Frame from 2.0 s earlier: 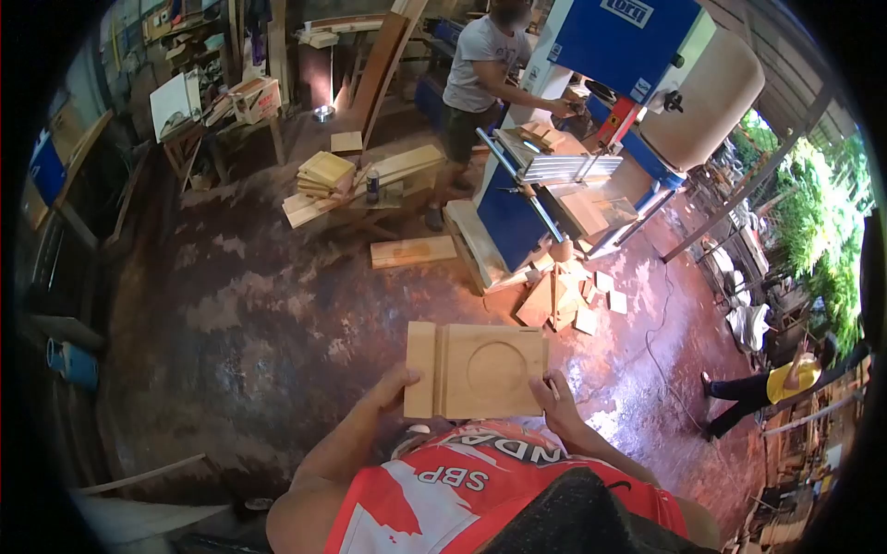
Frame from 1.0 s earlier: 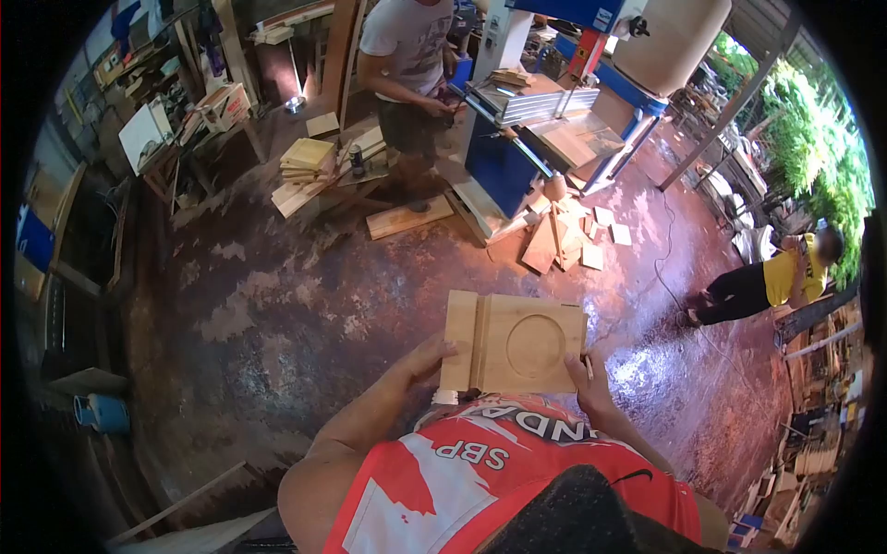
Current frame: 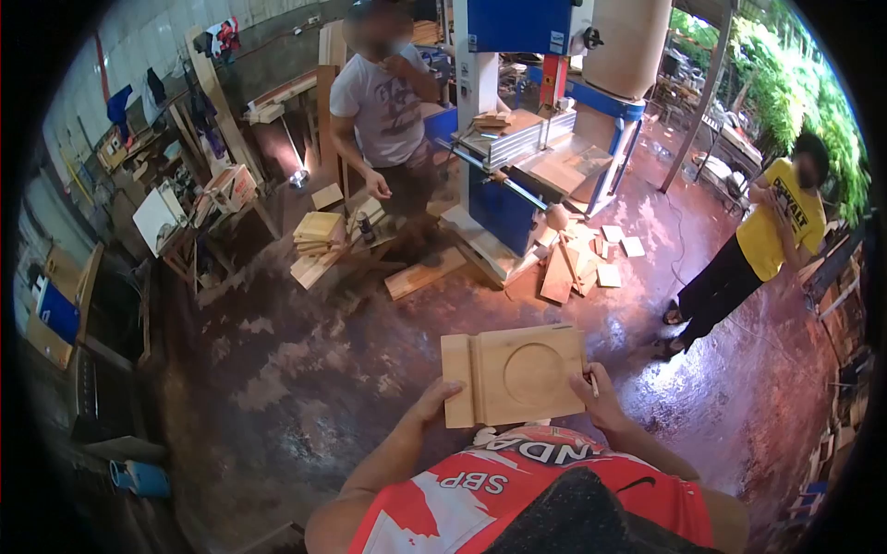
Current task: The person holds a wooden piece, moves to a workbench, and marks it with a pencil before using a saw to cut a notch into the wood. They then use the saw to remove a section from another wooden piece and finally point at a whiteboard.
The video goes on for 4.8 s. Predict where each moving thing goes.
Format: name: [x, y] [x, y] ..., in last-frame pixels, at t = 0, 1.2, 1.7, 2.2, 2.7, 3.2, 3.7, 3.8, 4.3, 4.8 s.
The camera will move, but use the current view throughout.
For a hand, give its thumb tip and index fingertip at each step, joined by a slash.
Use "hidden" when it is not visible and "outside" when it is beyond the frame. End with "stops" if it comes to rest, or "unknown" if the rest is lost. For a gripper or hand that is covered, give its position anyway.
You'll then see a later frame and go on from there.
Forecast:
grooved wooden board with circular recess and split leaf: [513, 375] [549, 399] [672, 452] [715, 482] [745, 439] [765, 404] [797, 428] [804, 426] [818, 407] [838, 387]
wooden pencil: [593, 382] [624, 407] [714, 469] [734, 510] hidden hidden hidden hidden [827, 422] [842, 411]
left hand: [458, 381]/[476, 371] [496, 402]/[507, 384] [651, 453]/[647, 426] [712, 475]/[707, 453] [732, 423]/[723, 420] [758, 391]/[747, 391] [795, 422]/[785, 416] [802, 423]/[793, 416] [818, 398]/[810, 395] [836, 368]/[831, 374]
right hand: [573, 376]/[579, 371] [605, 400]/[608, 395] [708, 455]/[706, 453] [738, 497]/[731, 491] [772, 457]/[766, 452] [787, 419]/[779, 421] [812, 432]/[805, 430] [818, 430]/[811, 429] [827, 414]/[823, 414] [844, 402]/[842, 403]

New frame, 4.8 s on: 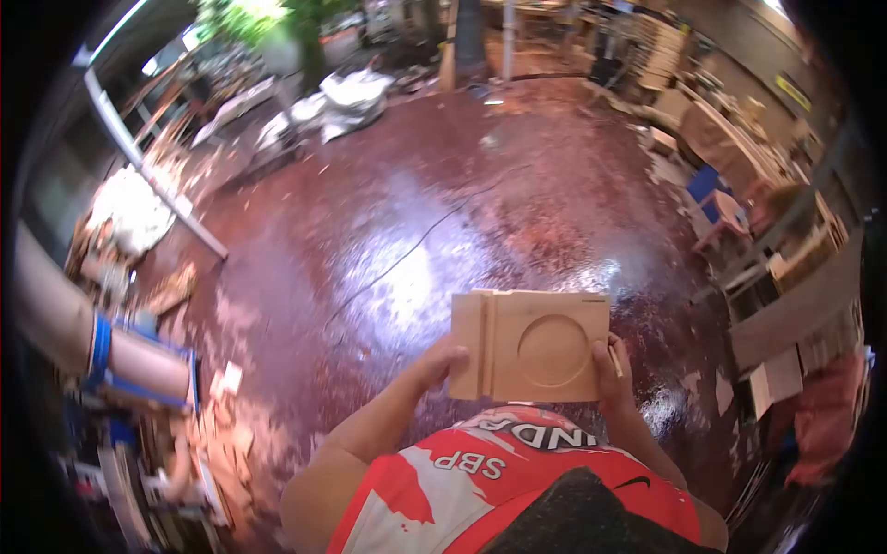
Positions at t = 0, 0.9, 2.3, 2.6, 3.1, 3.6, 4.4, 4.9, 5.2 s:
grooved wooden board with circular recess and split leaf: [529, 346] [542, 116] [569, 32] [563, 29] [554, 22] [551, 16] [529, 6] [523, 6] [521, 5]
stack of grooved wooden boards: [532, 341] hidden [570, 33] hidden hidden hidden hidden hidden hidden
wooden pencil: [615, 360] [581, 116] [590, 37] [582, 31] [572, 24] [565, 19] [544, 12] [534, 9] [532, 7]
left hand: [464, 346]/[482, 329] [513, 115]/[513, 125] [556, 27]/[558, 32] [553, 24]/[552, 29] [545, 18]/[546, 23] [545, 11]/[545, 16] [522, 3]/[523, 7] [517, 3]/[516, 7] [515, 2]/[514, 6]
right hand: [598, 341]/[597, 331] [570, 107]/[570, 111] [587, 33]/[586, 36] [579, 30]/[576, 33] [568, 23]/[566, 25] [562, 16]/[561, 18] [540, 5]/[539, 8] [532, 7]/[531, 9] [529, 5]/[529, 7]

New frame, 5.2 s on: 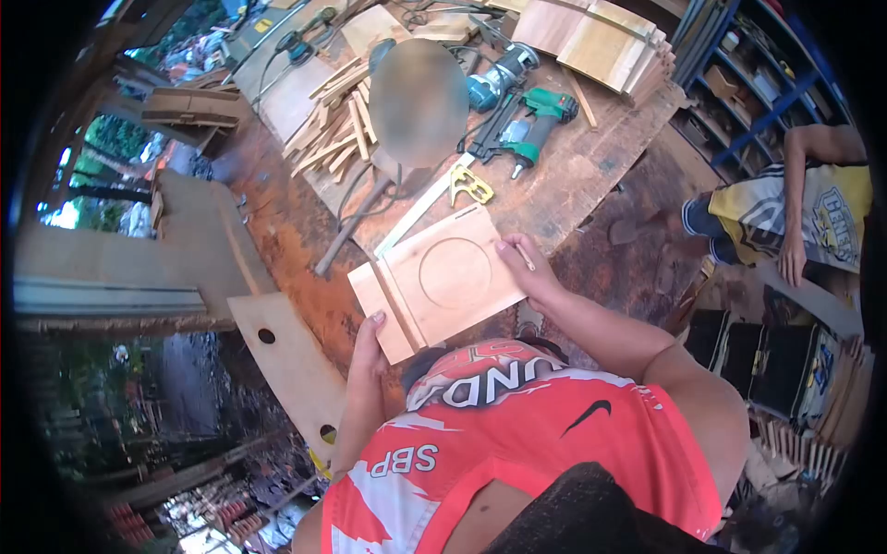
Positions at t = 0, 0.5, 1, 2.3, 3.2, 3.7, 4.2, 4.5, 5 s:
grooved wooden board with circular recess and split leaf: [437, 283] [423, 270] [444, 272] [408, 233] [401, 233] [420, 213] [484, 222] [494, 221] [474, 200]
stack of grooved wooden boards: hidden [414, 280] [442, 297] [419, 261] stops
wooden pencil: [524, 255] hidden hidden [510, 235] [431, 141] [520, 194] [584, 236] [585, 247] [551, 249]
left hand: [381, 310]/[396, 298] [365, 269]/[391, 277] [383, 263]/[406, 270] [365, 259]/[387, 258] [359, 267]/[349, 253] [368, 251]/[354, 228] [404, 234]/[396, 212] [410, 220]/[406, 202] [441, 184]/[480, 184]
right hand: [499, 242]/[500, 243] [491, 265]/[492, 267] [511, 262]/[513, 260] [486, 215]/[495, 214] [402, 143]/[419, 134] [481, 181]/[499, 178] [541, 240]/[559, 205] [549, 247]/[563, 222] [518, 245]/[528, 224]

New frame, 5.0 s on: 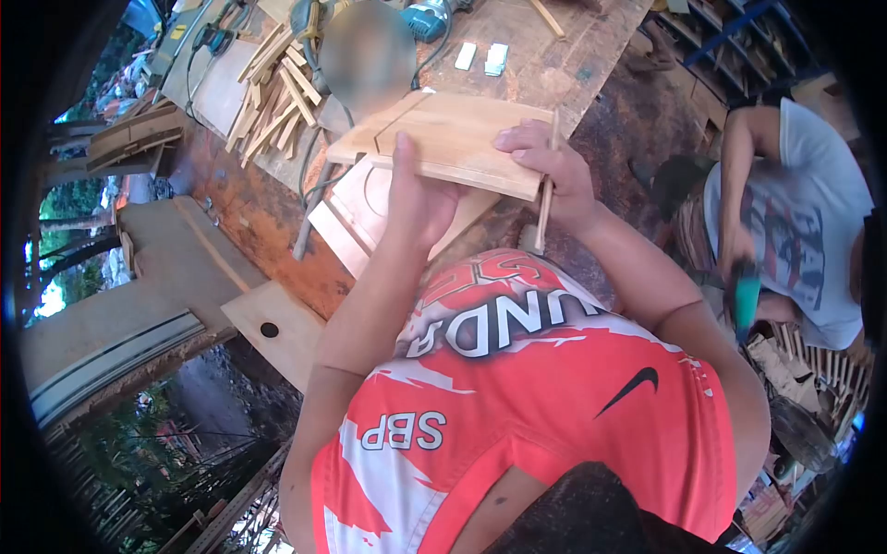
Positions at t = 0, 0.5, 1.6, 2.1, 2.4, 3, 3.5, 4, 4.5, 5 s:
grooved wooden board with circular recess and split leaf: [443, 138] [443, 100] [397, 109] [342, 150] [323, 158] [369, 103] [375, 99] [372, 115] [389, 127] [398, 128]
wooden pencil: [549, 180] [566, 106] [580, 176] [563, 212] [539, 211] [539, 130] hidden hidden hidden hidden
left hand: [399, 130]/[446, 118] [416, 115]/[425, 87] [321, 165]/[353, 93] [258, 191]/[308, 103] [249, 181]/[297, 122] [296, 191]/[338, 119] [318, 176]/[348, 116] [339, 165]/[363, 111] [342, 158]/[357, 111] [346, 154]/[354, 114]
right hand: [508, 182]/[516, 155] [529, 96]/[545, 61] [525, 161]/[556, 144] [499, 196]/[526, 192] [480, 195]/[500, 191] [503, 109]/[518, 90] [487, 107]/[485, 103] [475, 120]/[465, 132] [470, 129]/[456, 143] [477, 127]/[459, 135]

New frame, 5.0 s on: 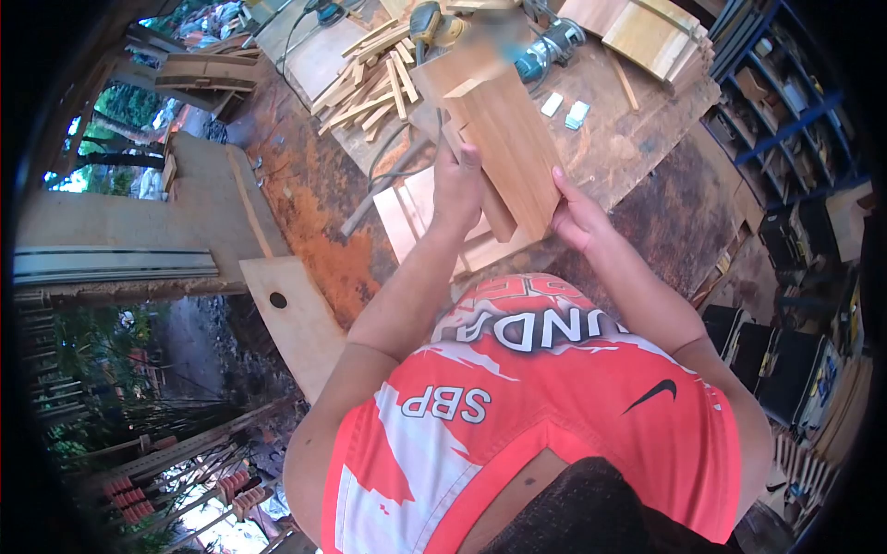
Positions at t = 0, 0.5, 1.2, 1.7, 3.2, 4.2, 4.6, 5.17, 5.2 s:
grooved wooden board with circular recess and split leaf: [496, 141] [499, 141] [527, 134] [544, 158] [517, 190] [453, 194] [474, 209] [489, 203] [489, 203]
wooden pencil: hidden [596, 173] [661, 198] [669, 194] hidden [569, 167] [566, 158] [570, 167] [572, 165]
left hand: [462, 141]/[465, 117] [450, 140]/[454, 121] [421, 194]/[474, 134] [489, 172]/[448, 130] [448, 195]/[466, 195] [421, 185]/[422, 184] [431, 259]/[436, 265] [460, 191]/[447, 165] [460, 189]/[447, 166]
right hand: [556, 164]/[536, 167] [568, 162]/[558, 160] [614, 146]/[634, 124] [610, 168]/[643, 136] [582, 170]/[582, 163] [570, 160]/[565, 144] [566, 155]/[559, 148] [571, 163]/[567, 161] [572, 165]/[568, 161]

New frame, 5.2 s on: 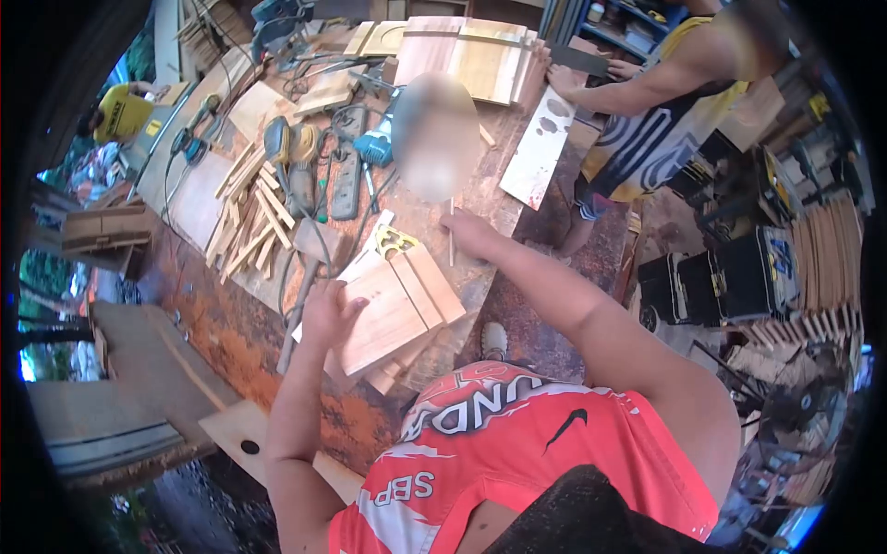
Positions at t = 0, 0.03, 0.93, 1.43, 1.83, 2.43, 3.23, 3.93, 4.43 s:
grooved wooden board with circular recess and split leaf: [392, 305] [392, 305] [313, 352] [313, 352] [370, 321] [396, 306] [422, 294] [432, 290] [435, 311]
wooden pencil: [452, 231] [453, 229] [251, 419] [254, 404] [337, 322] [448, 223] [464, 224] stops
right hand: [451, 228]/[448, 227] [453, 229]/[448, 227] [236, 423]/[238, 421] [238, 409]/[233, 405] [479, 269]/[466, 236] [445, 263]/[436, 229] [454, 278]/[438, 232] [474, 290]/[471, 240] [474, 282]/[460, 263]

